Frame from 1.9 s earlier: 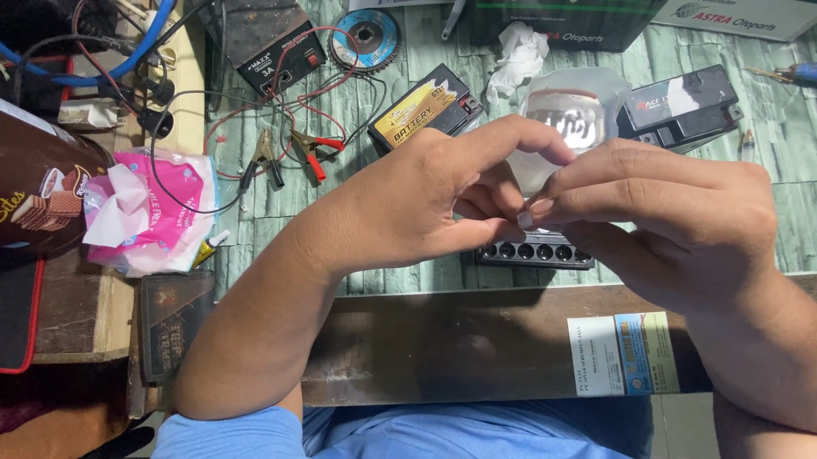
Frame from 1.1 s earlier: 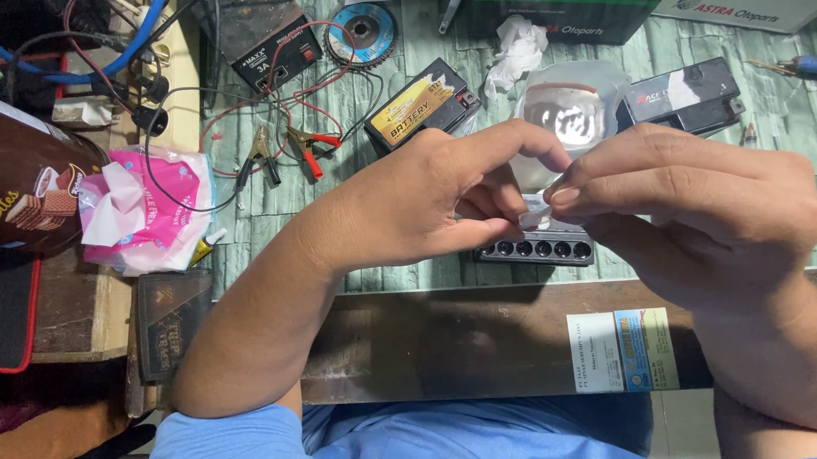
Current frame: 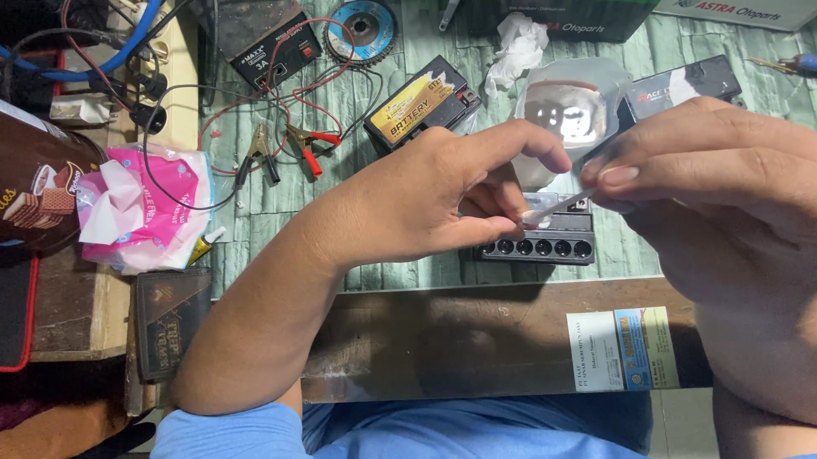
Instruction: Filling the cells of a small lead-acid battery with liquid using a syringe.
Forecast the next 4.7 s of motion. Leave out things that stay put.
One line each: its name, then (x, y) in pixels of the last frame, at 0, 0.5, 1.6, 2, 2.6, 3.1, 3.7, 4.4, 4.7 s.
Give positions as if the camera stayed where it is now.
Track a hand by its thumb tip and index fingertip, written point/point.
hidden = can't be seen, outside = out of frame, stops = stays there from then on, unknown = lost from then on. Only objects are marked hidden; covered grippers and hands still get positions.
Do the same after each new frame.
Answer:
thin clear plastic syringe: (539, 215) (537, 210) (539, 190) (623, 146) (702, 47) (698, 44) (701, 42) (705, 40) (685, 146)
left hand: (521, 233)/(557, 174) (520, 233)/(553, 172) (517, 217)/(572, 74) (536, 201)/(546, 35) (519, 130)/(516, 22) (516, 133)/(514, 21) (516, 133)/(517, 22) (514, 134)/(519, 37) (501, 123)/(522, 91)
right hand: (595, 189)/(608, 187) (600, 174)/(616, 177) (541, 226)/(647, 106) (609, 159)/(618, 130) (737, 37)/(736, 11) (731, 30)/(727, 7) (744, 24)/(732, 8) (766, 23)/(746, 13) (763, 127)/(747, 90)

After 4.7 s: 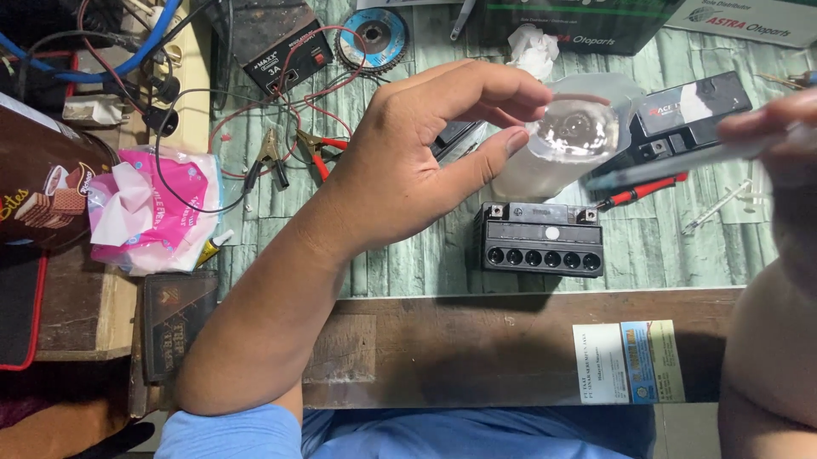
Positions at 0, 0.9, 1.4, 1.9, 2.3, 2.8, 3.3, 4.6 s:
thin clear plastic syringe: (696, 159) (524, 222) (523, 226) (528, 233) (529, 231) (527, 225) (534, 225) (544, 230)
left hand: (519, 135)/(541, 104) (510, 227)/(552, 180) (496, 226)/(571, 141) (517, 231)/(585, 148) (519, 236)/(578, 157) (513, 233)/(568, 162) (520, 239)/(571, 166) (518, 242)/(559, 186)
right hand: (776, 143)/(760, 105) (526, 239)/(540, 207) (524, 244)/(536, 216) (541, 243)/(544, 233) (549, 243)/(548, 225) (546, 234)/(555, 212) (550, 233)/(581, 197) (596, 215)/(644, 201)

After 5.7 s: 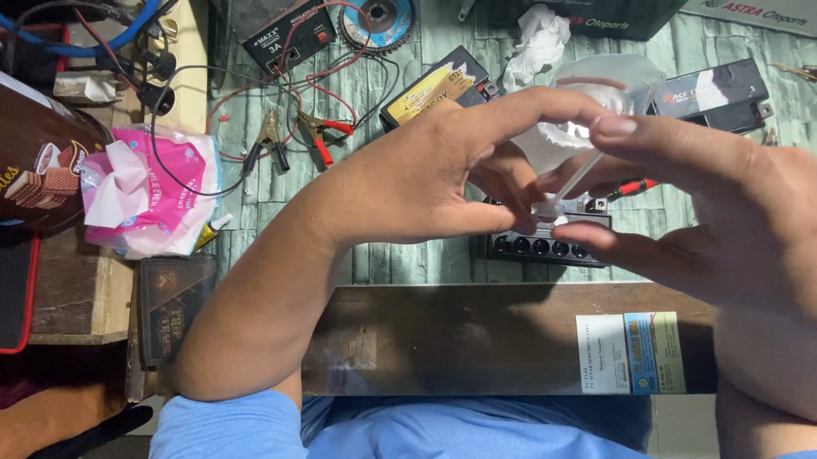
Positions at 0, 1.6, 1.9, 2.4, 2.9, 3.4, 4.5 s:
thin clear plastic syringe: (549, 208) (725, 73) (722, 55) (720, 52) (718, 55) hidden (523, 221)
left hand: (538, 222)/(596, 121) (534, 125)/(542, 21) (523, 116)/(538, 28) (524, 125)/(547, 34) (522, 128)/(550, 53) (526, 132)/(551, 102) (508, 230)/(578, 121)
right hand: (568, 243)/(615, 125) (799, 52)/(789, 32) (806, 48)/(778, 2) (785, 38)/(744, 29) (772, 41)/(739, 32) unknown

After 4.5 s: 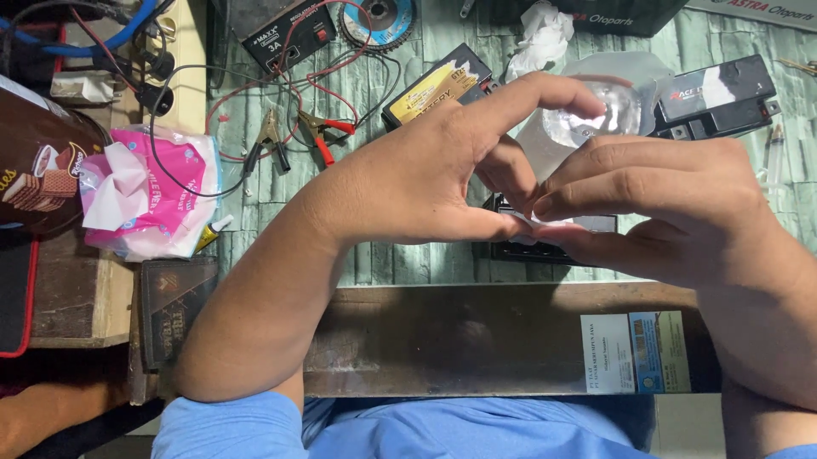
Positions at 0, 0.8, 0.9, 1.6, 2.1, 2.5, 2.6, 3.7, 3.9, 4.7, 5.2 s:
thin clear plastic syringe: (535, 222) (536, 227) (537, 228) (534, 227) (534, 222) (540, 223) (541, 223) (548, 221) (550, 220) (555, 218) (557, 218)
left hand: (519, 230)/(593, 119) (525, 234)/(608, 127) (532, 237)/(613, 127) (528, 231)/(609, 143) (530, 231)/(603, 144) (538, 232)/(606, 148) (537, 233)/(606, 149) (538, 234)/(602, 151) (536, 233)/(603, 149) (532, 230)/(603, 153) (533, 230)/(602, 156)
right hand: (538, 243)/(547, 211) (553, 235)/(550, 216) (551, 235)/(551, 215) (554, 236)/(541, 218) (558, 227)/(547, 208) (572, 234)/(561, 209) (574, 234)/(563, 208) (598, 215)/(593, 195) (596, 212)/(601, 194) (611, 195)/(631, 190) (633, 188)/(652, 187)

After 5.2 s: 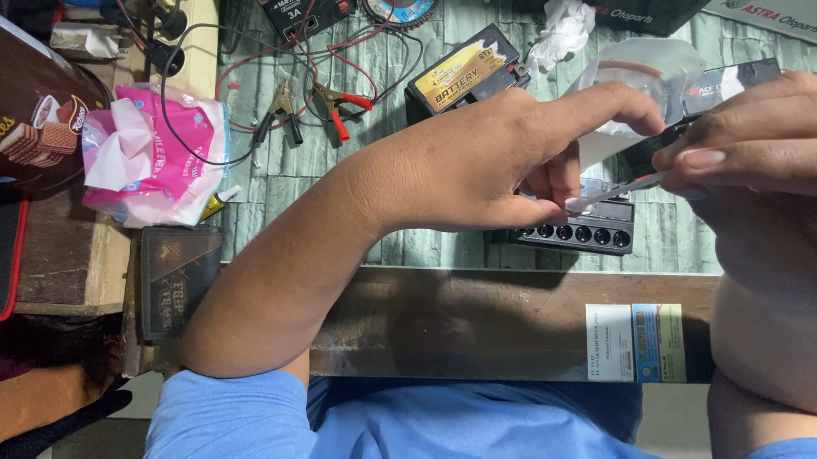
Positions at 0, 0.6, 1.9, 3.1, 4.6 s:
thin clear plastic syringe: (588, 199) (588, 198) (600, 181) hidden (794, 50)
left hand: (563, 210)/(649, 133) (562, 209)/(647, 136) (584, 192)/(682, 35) (608, 126)/outside (599, 137)/(642, 32)
right hand: (665, 173)/(686, 171) (672, 169)/(690, 168) (612, 203)/(723, 76) unknown

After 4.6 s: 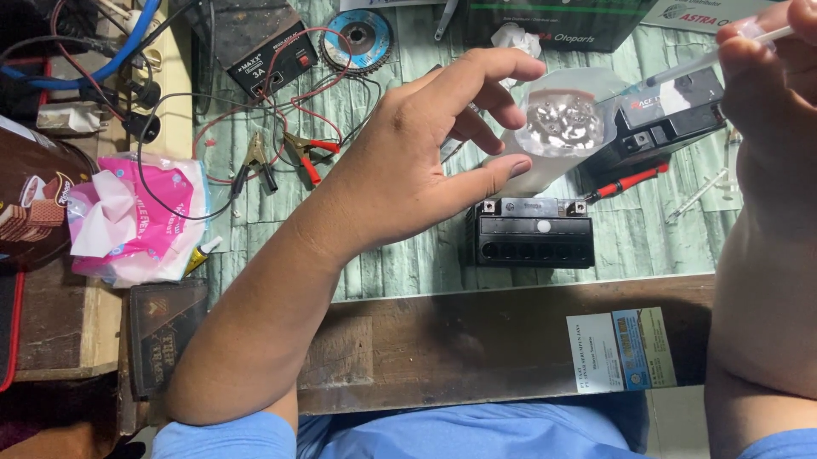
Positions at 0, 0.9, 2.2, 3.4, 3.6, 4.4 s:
thin clear plastic syringe: (709, 59) (689, 160) (520, 217) (526, 208) (527, 208) (536, 208)
left hand: (521, 164)/(534, 74) (502, 137)/(530, 98) (525, 222)/(571, 121) (519, 220)/(559, 142) (515, 218)/(558, 142) (522, 224)/(559, 145)
right hand: (740, 49)/(781, 10) (744, 185)/(787, 130) (530, 220)/(531, 209) (547, 212)/(551, 191) (548, 206)/(552, 191) (567, 198)/(588, 197)

